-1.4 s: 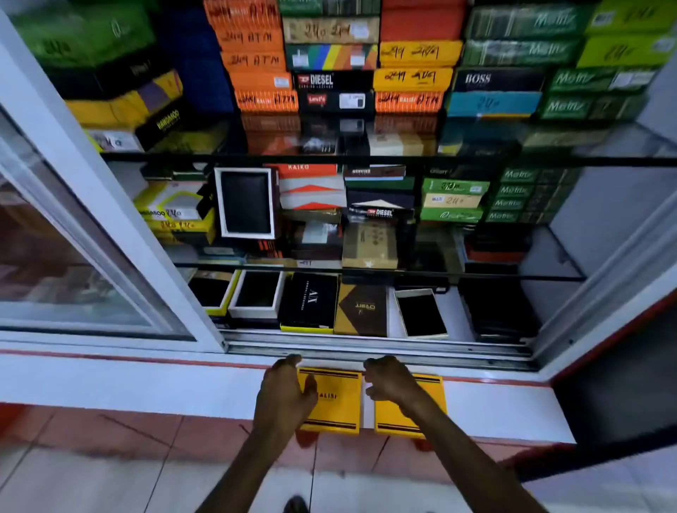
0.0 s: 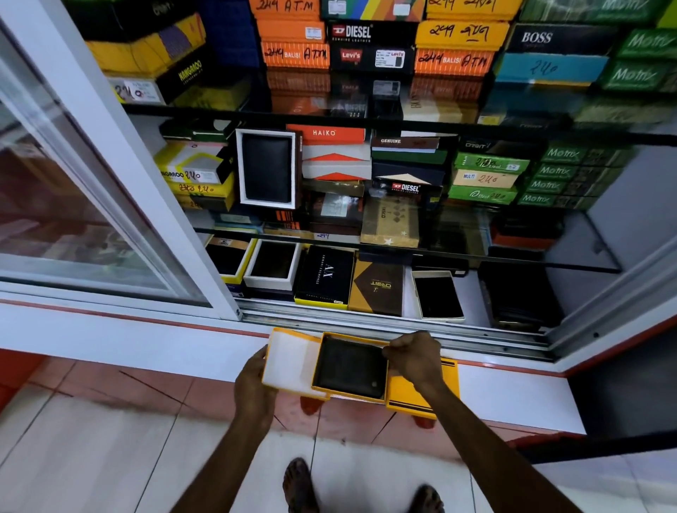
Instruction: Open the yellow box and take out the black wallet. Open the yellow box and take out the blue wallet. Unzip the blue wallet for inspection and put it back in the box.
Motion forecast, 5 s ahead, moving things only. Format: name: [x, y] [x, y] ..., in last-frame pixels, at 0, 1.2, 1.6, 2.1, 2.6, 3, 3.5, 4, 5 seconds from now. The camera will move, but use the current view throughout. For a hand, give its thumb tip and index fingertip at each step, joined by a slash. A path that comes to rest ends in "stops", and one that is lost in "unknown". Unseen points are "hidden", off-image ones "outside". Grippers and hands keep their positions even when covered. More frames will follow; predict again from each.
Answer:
blue zip wallet: hidden hidden hidden [450, 383] [431, 384] [434, 386] [439, 339] [418, 330] [435, 260]
yellow box tray of black wallet: [351, 368] [336, 373] stops
yellow box tray of blue wallet: hidden hidden hidden [462, 384] [444, 387] stops
yellow Balisi box lid: [423, 387] [427, 384] [428, 380] [410, 381] hidden hidden hidden hidden hidden
left hand: [269, 360]/[279, 348] [420, 373]/[408, 372] [473, 388]/[403, 361] [389, 370]/[394, 360] [395, 380]/[409, 383] [404, 379]/[412, 382] [424, 321]/[426, 319] [421, 303]/[422, 300] [404, 266]/[409, 273]
right hand: [382, 353]/[389, 351] [474, 361]/[451, 389] [484, 363]/[459, 378] [488, 390]/[484, 389] [463, 375]/[462, 370] [441, 360]/[454, 369] [482, 323]/[481, 315] [461, 295]/[445, 275] [497, 260]/[498, 261]

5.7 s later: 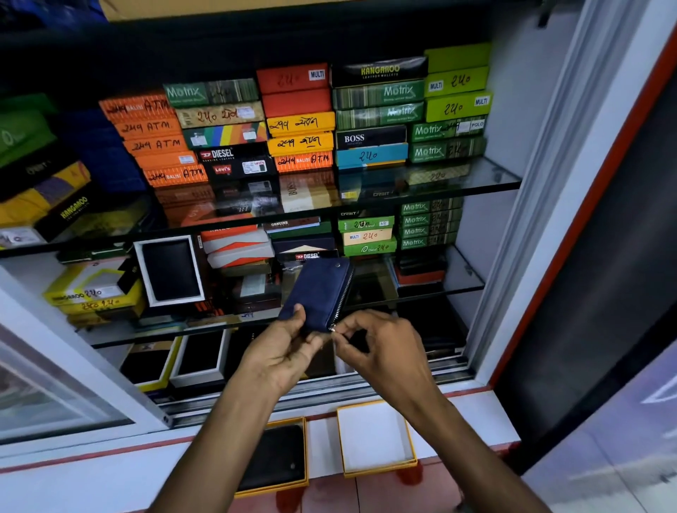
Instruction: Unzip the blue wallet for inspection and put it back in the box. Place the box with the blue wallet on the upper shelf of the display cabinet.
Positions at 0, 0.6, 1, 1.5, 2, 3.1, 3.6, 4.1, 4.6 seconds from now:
blue zip wallet: [317, 294] [326, 338] [354, 353] [334, 336] [364, 381] [367, 408] [350, 278] [355, 250] [353, 250]
yellow box tray of blue wallet: [376, 437] [376, 437] [376, 437] [376, 437] [376, 437] [368, 407] [349, 277] [355, 250] [354, 249]
left hand: [308, 307]/[317, 302] [296, 332]/[311, 316] [322, 339]/[338, 334] [304, 349]/[299, 323] [331, 400]/[335, 383] [339, 404]/[340, 403] [317, 271]/[315, 263] [331, 246]/[321, 238] [277, 333]/[279, 332]
right hand: [335, 338]/[339, 329] [369, 288]/[364, 292] [326, 303]/[322, 291] [378, 342]/[373, 317] [402, 391]/[399, 374] [400, 391]/[397, 384] [386, 263]/[383, 250] [384, 243]/[388, 233] [365, 318]/[357, 311]

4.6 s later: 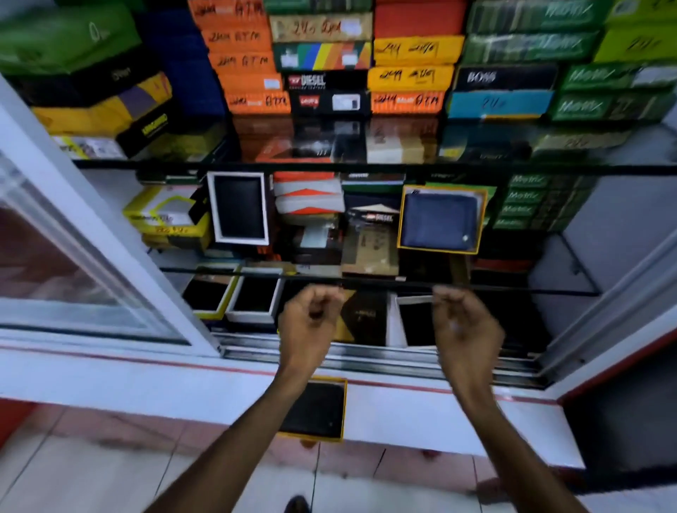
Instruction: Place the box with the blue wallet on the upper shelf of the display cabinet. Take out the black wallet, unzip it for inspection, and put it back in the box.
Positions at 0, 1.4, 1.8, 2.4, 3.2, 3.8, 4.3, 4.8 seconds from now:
black zip wallet: [314, 409] [321, 400] [329, 373] [310, 324] [341, 264] [362, 347] [350, 330] [332, 339]
left hand: [340, 297]/[342, 296] [303, 377]/[308, 390] [322, 344]/[329, 335] [286, 295]/[300, 295] [327, 271]/[336, 271] [337, 317]/[354, 307] [323, 312]/[334, 307] [299, 347]/[303, 344]
right hand: [441, 302]/[435, 292] [335, 387]/[343, 367] [352, 319]/[330, 293] [372, 303]/[372, 294] [365, 303]/[366, 298] [367, 276]/[363, 275] [405, 300]/[390, 309] [390, 346]/[383, 333]

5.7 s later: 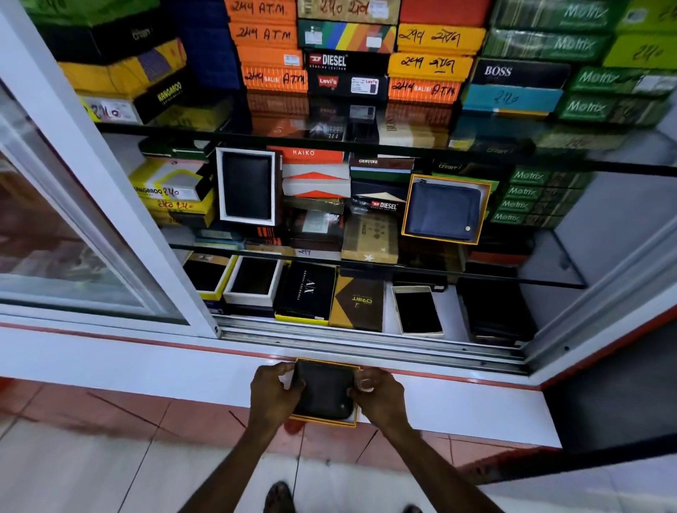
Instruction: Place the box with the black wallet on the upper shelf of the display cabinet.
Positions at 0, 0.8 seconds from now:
black zip wallet: [324, 390] [354, 200]
yellow box tray of black wallet: [324, 393] [355, 196]
left hand: [303, 379]/[297, 368] [325, 196]/[314, 178]
right hand: [347, 393]/[354, 383] [392, 203]/[398, 182]

